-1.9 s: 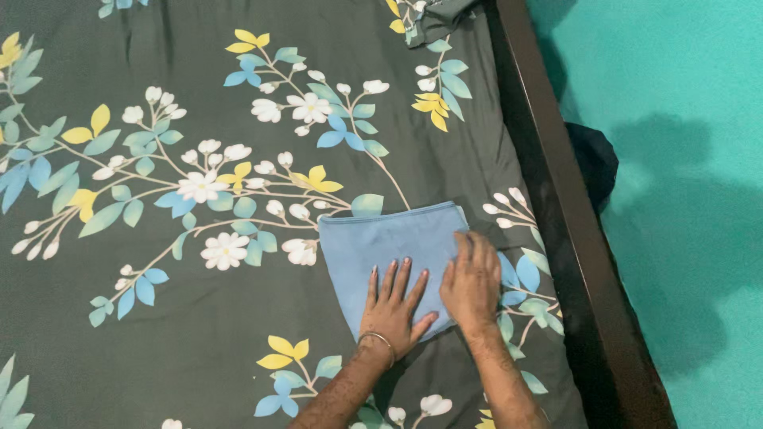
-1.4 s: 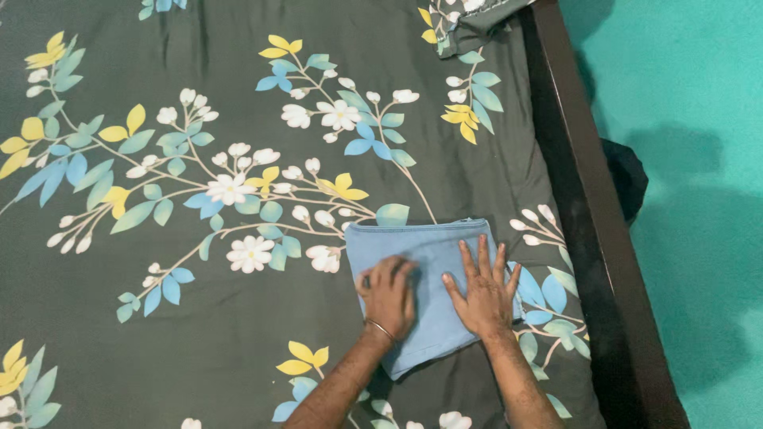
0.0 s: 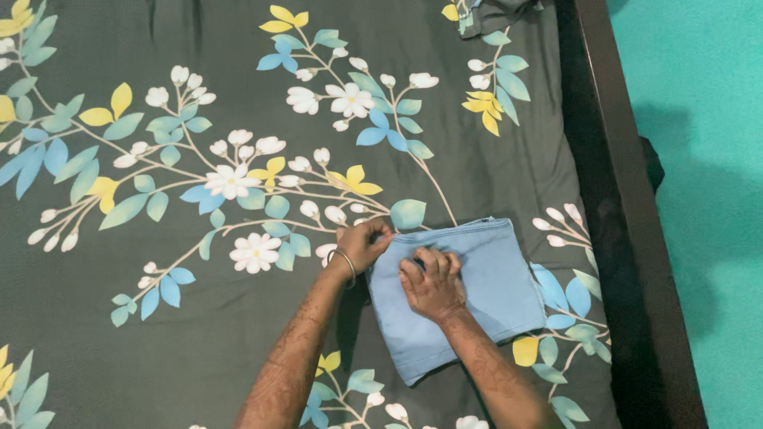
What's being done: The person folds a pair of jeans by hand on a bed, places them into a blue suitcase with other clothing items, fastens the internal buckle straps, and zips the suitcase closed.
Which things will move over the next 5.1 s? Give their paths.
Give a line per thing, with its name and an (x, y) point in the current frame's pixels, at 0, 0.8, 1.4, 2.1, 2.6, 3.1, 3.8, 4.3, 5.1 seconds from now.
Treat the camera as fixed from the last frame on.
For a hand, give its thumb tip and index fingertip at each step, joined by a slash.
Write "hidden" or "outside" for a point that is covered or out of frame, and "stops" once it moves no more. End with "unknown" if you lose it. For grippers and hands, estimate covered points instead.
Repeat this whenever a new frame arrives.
folded light blue jeans: (455, 294) (452, 293) (451, 295) (441, 299) (442, 295) (439, 292) (434, 284) (425, 237) (394, 275)
left hand: (393, 238)/(384, 238) (393, 252)/(382, 245) (394, 266)/(391, 239) (403, 271)/(379, 233) (418, 286)/(372, 259) (423, 294)/(371, 267) (431, 303)/(376, 283) (360, 262)/(348, 248) (357, 293)/(334, 271)
right hand: (402, 276)/(404, 265) (397, 275)/(406, 239) (403, 270)/(406, 229) (438, 274)/(474, 236) (447, 271)/(490, 233) (446, 267)/(487, 230) (467, 252)/(512, 236) (493, 246)/(493, 224) (439, 268)/(443, 246)

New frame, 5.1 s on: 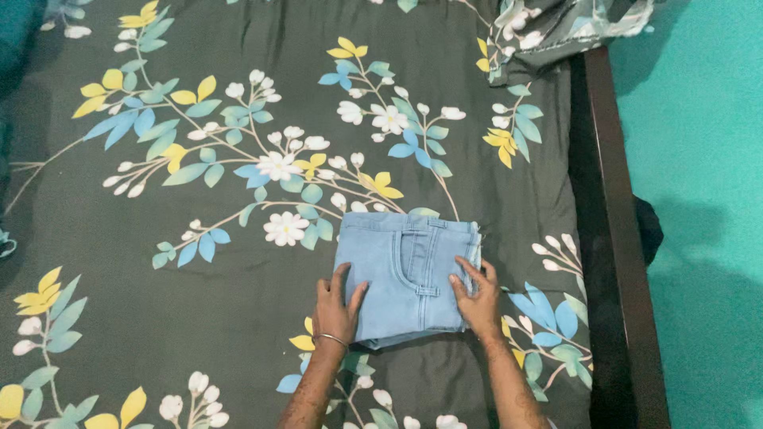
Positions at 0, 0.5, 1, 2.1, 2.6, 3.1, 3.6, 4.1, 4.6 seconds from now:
folded light blue jeans: (405, 279) (409, 275) (408, 277) (365, 302) (258, 334) (206, 369) (162, 400) (56, 418) outside
left hand: (367, 289)/(350, 266) (398, 274)/(388, 237) (401, 278)/(380, 238) (314, 286)/(290, 274) (187, 320)/(165, 306) (108, 367)/(91, 353) (43, 423)/(27, 414) outside outside
right hand: (450, 279)/(457, 259) (413, 269)/(434, 234) (418, 259)/(445, 228) (411, 272)/(428, 273) (317, 296)/(344, 294) (265, 322)/(300, 313) (218, 337)/(262, 320) (112, 351)/(169, 330) (0, 369)/(76, 346)

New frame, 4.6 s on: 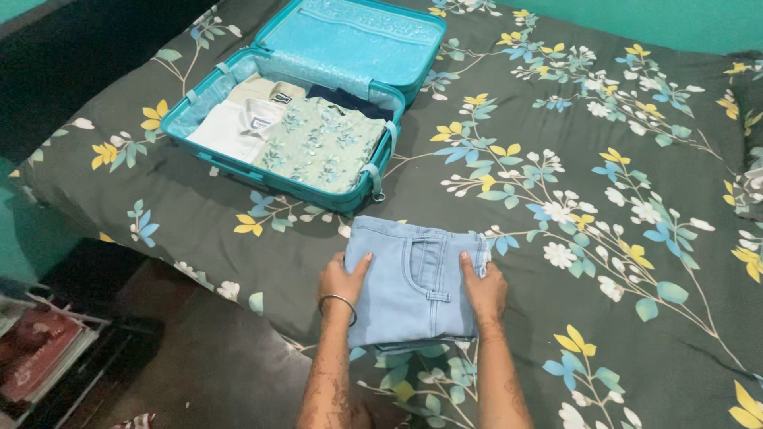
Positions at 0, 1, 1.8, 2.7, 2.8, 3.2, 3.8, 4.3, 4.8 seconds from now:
folded light blue jeans: (415, 284) (359, 236) (308, 213) (315, 179) (313, 176) (303, 154) (312, 138) (341, 106) (353, 104)
left hand: (371, 257)/(346, 257) (324, 223)/(304, 228) (287, 203)/(273, 203) (297, 176)/(283, 184) (297, 171)/(282, 178) (294, 152)/(279, 156) (301, 137)/(289, 142) (325, 117)/(319, 115) (337, 129)/(342, 119)
right hand: (463, 255)/(476, 265) (412, 212)/(428, 219) (375, 202)/(391, 217) (378, 176)/(395, 190) (377, 174)/(392, 187) (365, 163)/(380, 179) (372, 163)/(396, 168) (396, 135)/(408, 139) (396, 140)/(409, 130)

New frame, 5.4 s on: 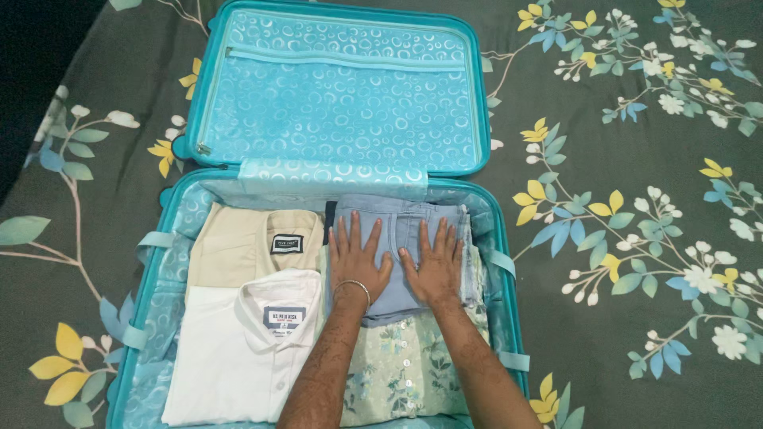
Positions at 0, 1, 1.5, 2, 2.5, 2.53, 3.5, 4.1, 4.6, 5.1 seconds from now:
folded light blue jeans: (398, 256) (409, 278) stops
light blue strap with ring buckle socket: (504, 263) (504, 263) (504, 263) (504, 263) (504, 263) (504, 263) (506, 291) (516, 310) (430, 324) (419, 333)
left hand: (386, 254)/(377, 218) (389, 258)/(374, 223) (399, 296)/(363, 256) (387, 328)/(360, 288) (427, 366)/(409, 324) (430, 367)/(413, 325) (475, 375)/(476, 341) (474, 378)/(482, 358) (417, 341)/(409, 315) (392, 317)/(388, 309)
right hand: (401, 251)/(425, 220) (400, 270)/(424, 236) (401, 289)/(440, 257) (412, 318)/(435, 280) (489, 321)/(500, 302) (494, 318)/(506, 302) (496, 291)/(497, 287) (517, 281)/(514, 281) (425, 320)/(427, 309) (406, 328)/(417, 310)

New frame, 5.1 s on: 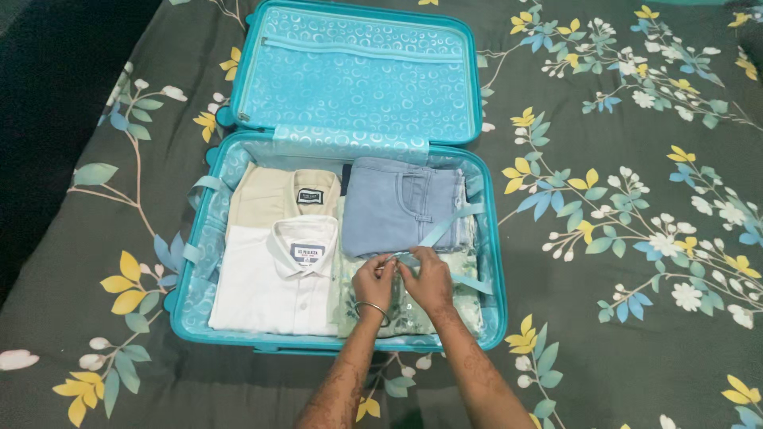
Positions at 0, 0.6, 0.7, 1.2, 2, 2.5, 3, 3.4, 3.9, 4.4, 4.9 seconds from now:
light blue strap with round buckle tab: (203, 185) (203, 185) (203, 185) (203, 185) (196, 218) (280, 220) (288, 226) (300, 228) (297, 235) (305, 230) (316, 225)
left hand: (391, 261)/(388, 256) (386, 267)/(392, 258) (385, 267)/(390, 258) (323, 261)/(329, 253) (215, 246)/(207, 240) (303, 250)/(306, 231) (312, 255)/(303, 243) (315, 257)/(311, 222) (317, 254)/(319, 247) (322, 251)/(324, 252) (335, 251)/(336, 254)
right hand: (402, 264)/(411, 251) (408, 269)/(406, 239) (403, 272)/(411, 241) (355, 283)/(397, 250) (287, 278)/(294, 238) (327, 229)/(313, 232) (325, 243)/(330, 228) (346, 247)/(347, 235) (345, 248)/(336, 249) (410, 273)/(401, 245) (405, 267)/(408, 246)

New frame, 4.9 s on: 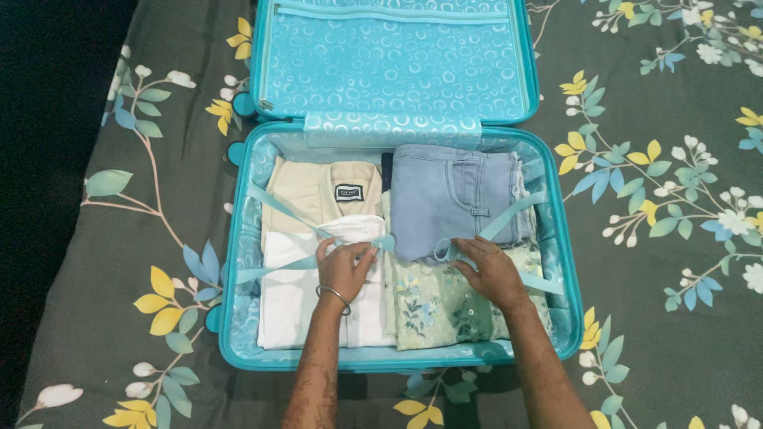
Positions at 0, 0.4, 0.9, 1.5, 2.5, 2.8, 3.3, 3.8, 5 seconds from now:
turquoise suitcase lid: (393, 50) (393, 50) (393, 50) (393, 50) (393, 50) (393, 50) (393, 50) (393, 50) (387, 29)
light blue strap with ring buckle socket: (455, 250) (430, 223) (423, 233) (417, 240) (411, 240) (413, 243) (421, 240) stops
light blue strap with round buckle tab: (378, 243) (401, 233) (405, 225) (401, 233) (395, 244) (403, 235) (428, 170) stops
left hand: (375, 250)/(374, 252) (395, 237)/(394, 240) (396, 232)/(396, 236) (391, 238)/(389, 240) (362, 249)/(369, 235) (369, 236)/(374, 222) (434, 160)/(433, 135) (455, 145)/(448, 108) (454, 139)/(450, 114)
right hand: (453, 265)/(455, 241) (424, 234)/(429, 211) (413, 249)/(411, 225) (413, 255)/(406, 230) (411, 253)/(410, 231) (418, 241)/(415, 220) (470, 165)/(482, 135) (486, 130)/(490, 114) (523, 85)/(524, 93)

